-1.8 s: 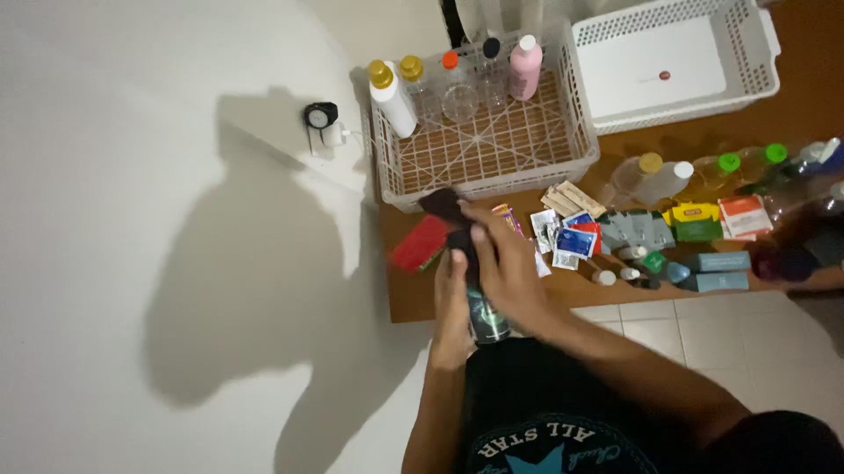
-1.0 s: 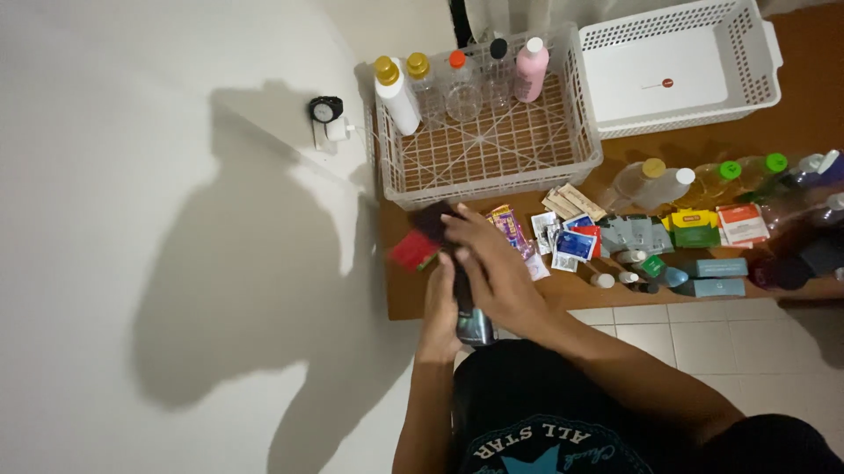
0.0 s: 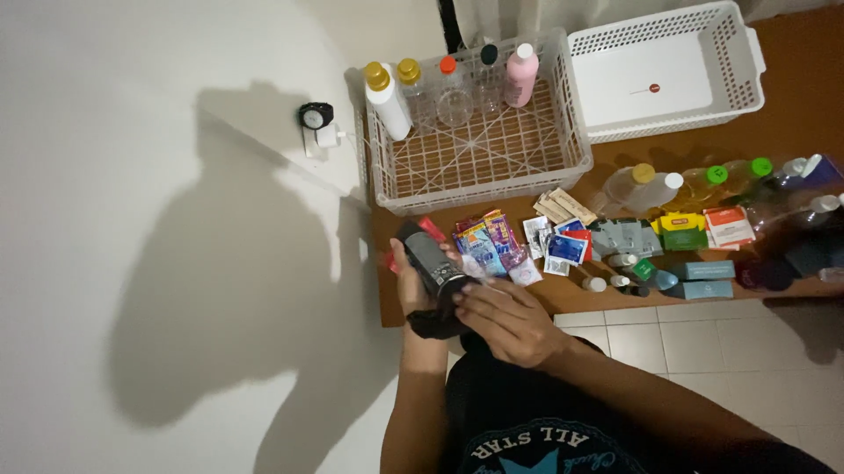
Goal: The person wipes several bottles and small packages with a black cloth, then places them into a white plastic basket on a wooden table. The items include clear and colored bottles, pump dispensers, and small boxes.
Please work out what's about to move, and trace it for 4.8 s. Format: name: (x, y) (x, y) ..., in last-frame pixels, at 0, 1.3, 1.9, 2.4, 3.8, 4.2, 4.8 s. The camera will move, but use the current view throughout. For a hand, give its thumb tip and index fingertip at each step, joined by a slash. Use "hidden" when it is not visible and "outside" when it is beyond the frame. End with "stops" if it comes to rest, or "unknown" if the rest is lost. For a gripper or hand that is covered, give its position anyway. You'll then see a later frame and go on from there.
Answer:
black cloth: (437, 320) (498, 248) (483, 295) (470, 267) stops
dark spray can with black cap: (431, 261) (446, 293) (468, 222) (581, 81) (536, 62) (547, 51) (547, 51)
left hand: (388, 243)/(430, 238) (429, 257)/(441, 249) (485, 221)/(464, 193) (589, 96)/(566, 52) (544, 86)/(530, 78) (535, 93)/(524, 88) (581, 196)/(579, 174)
right hand: (479, 322)/(462, 308) (494, 245)/(502, 242) (487, 275)/(487, 263) (587, 72)/(594, 30) (539, 63)/(538, 32) (571, 52)/(572, 28) (674, 156)/(684, 127)

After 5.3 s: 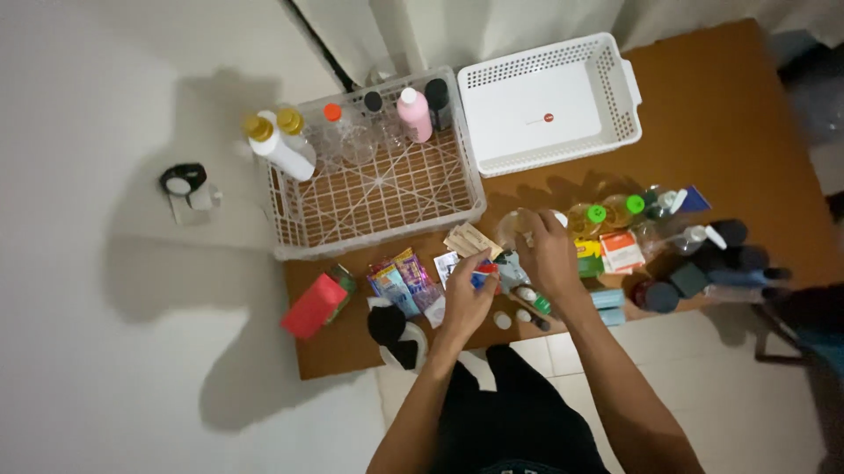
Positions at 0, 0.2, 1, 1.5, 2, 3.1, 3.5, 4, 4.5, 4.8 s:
black cloth: (392, 333) (392, 333) (379, 326) (357, 377) (341, 354) (332, 346) (347, 346) (387, 325) (368, 302) (317, 347)
clear ribbed bottle with yellow cap: (517, 229) (518, 234) (291, 386) (327, 382) (344, 410) (305, 327) (289, 347) (291, 358) (383, 335) (326, 328)
left hand: (493, 274)/(488, 251) (500, 274)/(485, 243) (313, 380)/(284, 397) (302, 380)/(292, 354) (312, 382)/(337, 367) (271, 359)/(272, 323) (220, 385)/(240, 328) (267, 399)/(245, 355) (347, 339)/(369, 330) (291, 366)/(334, 320)
right hand: (518, 237)/(521, 211) (517, 250)/(525, 225) (378, 358)/(370, 326) (339, 386)/(338, 372) (308, 368)/(303, 330) (307, 373)/(311, 327) (331, 373)/(334, 334) (384, 337)/(388, 319) (329, 322)/(336, 288) (300, 386)/(302, 334)

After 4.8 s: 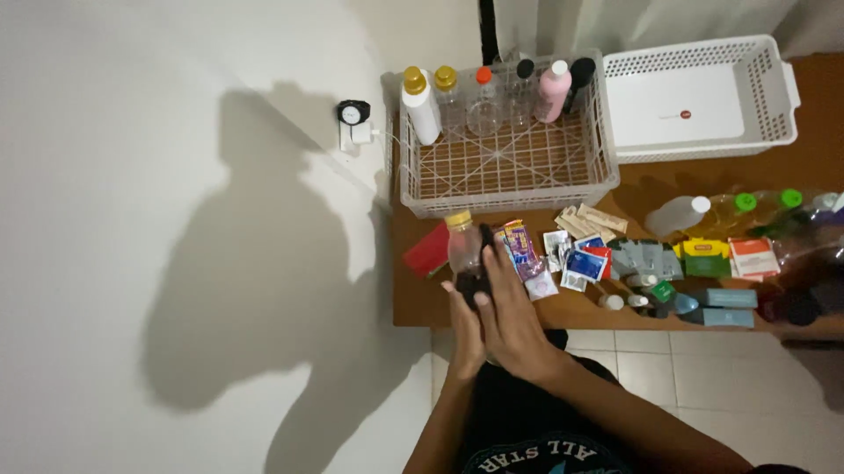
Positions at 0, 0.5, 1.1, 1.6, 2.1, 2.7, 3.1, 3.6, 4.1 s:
black cloth: (476, 274) (495, 241) (490, 243) (470, 271) (467, 288) (484, 269) (497, 246) (488, 279) (490, 315)
clear ribbed bottle with yellow cap: (467, 267) (494, 326) (491, 324) (449, 261) (416, 264) (457, 257) (506, 317) (481, 284) (435, 283)
left hand: (448, 286)/(481, 258) (466, 290)/(500, 288) (485, 292)/(503, 298) (446, 276)/(471, 250) (422, 279)/(420, 253) (458, 274)/(451, 247) (479, 291)/(473, 273) (449, 292)/(480, 270) (448, 303)/(414, 276)
right hand: (477, 296)/(487, 247) (500, 238)/(496, 224) (503, 245)/(515, 209) (480, 290)/(494, 253) (483, 308)/(479, 267) (496, 299)/(492, 255) (488, 236)/(487, 220) (478, 295)/(496, 244) (501, 299)/(498, 276)

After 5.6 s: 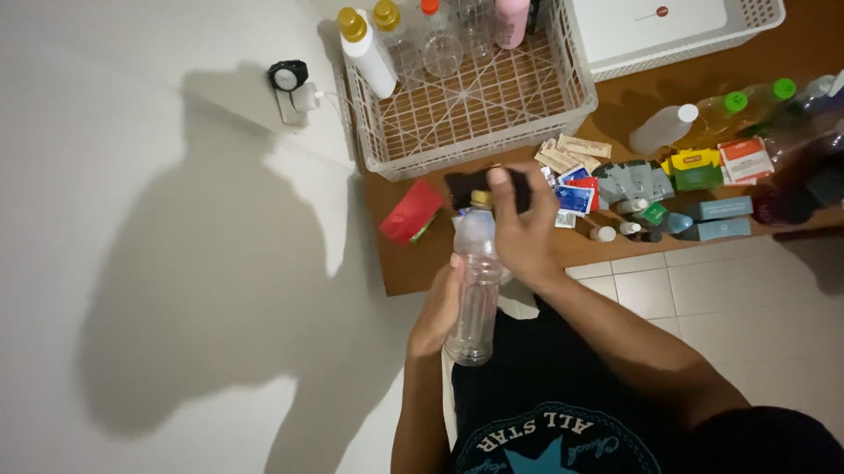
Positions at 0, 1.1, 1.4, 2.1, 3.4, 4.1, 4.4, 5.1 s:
black cloth: (488, 188) (498, 224) (503, 234) stops
clear ribbed bottle with yellow cap: (476, 283) (420, 239) (433, 187) (406, 84) (387, 87) stops
frosted bottle with white cap: (663, 129) (663, 129) (663, 129) (663, 129) (663, 129) (663, 129) (684, 124) (647, 134)
left hand: (455, 256)/(492, 265) (444, 253)/(409, 225) (460, 199)/(412, 168) (419, 85)/(384, 79) (454, 123)/(425, 105) (645, 176)/(635, 151) (674, 156)/(655, 123) (672, 145)/(639, 99)
right hand: (483, 181)/(485, 182) (481, 263)/(479, 239) (488, 214)/(487, 176) (401, 99)/(407, 63) (443, 115)/(455, 91) (718, 123)/(741, 97) (707, 118)/(720, 90) (675, 128)/(690, 95)

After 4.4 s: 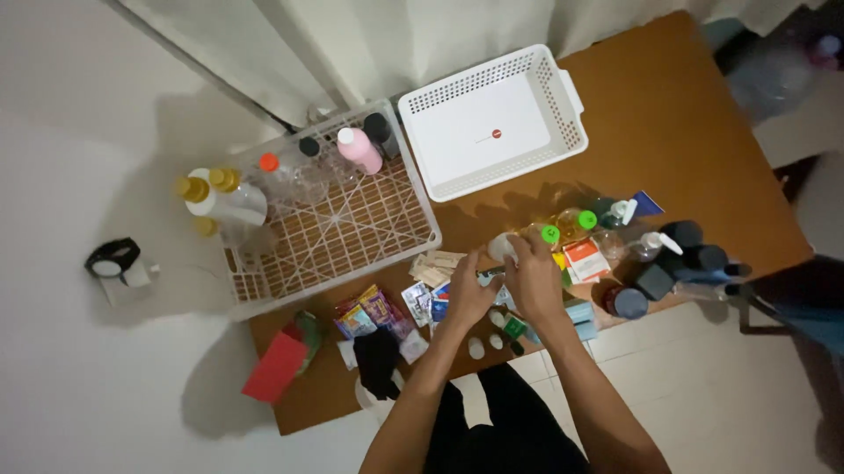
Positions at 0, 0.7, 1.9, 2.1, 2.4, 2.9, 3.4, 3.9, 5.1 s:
black cloth: (377, 359) (377, 359) (282, 426) (299, 412) (307, 402) (302, 408) (352, 420) (297, 412) (240, 466)
frosted bottle with white cap: (504, 249) (446, 292) (324, 454) (331, 450) (339, 454) (339, 429) (296, 451) (358, 438) (340, 454)
left hand: (502, 277)/(483, 247) (470, 300)/(432, 264) (277, 446)/(304, 407) (305, 448)/(312, 411) (291, 440)/(305, 403) (294, 418)/(300, 389) (319, 473)/(260, 456) (300, 412)/(338, 381) (284, 438)/(331, 395)
right hand: (507, 259)/(511, 235) (449, 307)/(451, 281) (278, 434)/(271, 405) (285, 402)/(286, 388) (302, 395)/(303, 379) (313, 403)/(299, 368) (338, 417)/(326, 413) (284, 419)/(280, 380) outside/(242, 464)

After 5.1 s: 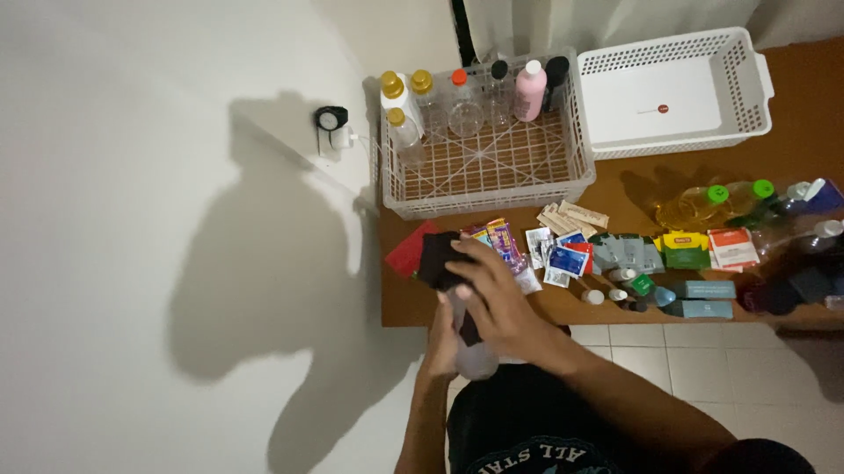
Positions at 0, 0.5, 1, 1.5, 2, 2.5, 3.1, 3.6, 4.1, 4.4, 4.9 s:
black cloth: (446, 267) (457, 260) (462, 258) (477, 320) (466, 260) (465, 259) (435, 297) (493, 287) (493, 280) (486, 280) (486, 280)
frosted bottle with white cap: (470, 333) (456, 303) (472, 312) (431, 300) (482, 333) (459, 329) (456, 294) (414, 288) (439, 242) (457, 161) (440, 118)
left hand: (437, 294)/(471, 281) (437, 285)/(458, 268) (447, 281)/(459, 265) (461, 302)/(398, 305) (456, 307)/(481, 295) (430, 299)/(478, 323) (434, 303)/(440, 288) (406, 288)/(400, 276) (460, 256)/(424, 232) (477, 176)/(439, 158) (433, 132)/(427, 141)
right hand: (460, 286)/(450, 264) (471, 277)/(459, 253) (471, 257)/(465, 233) (481, 297)/(462, 297) (456, 264)/(450, 237) (466, 251)/(460, 242) (451, 301)/(435, 281) (507, 303)/(494, 278) (489, 268)/(494, 240) (463, 181)/(469, 139) (438, 129)/(445, 103)

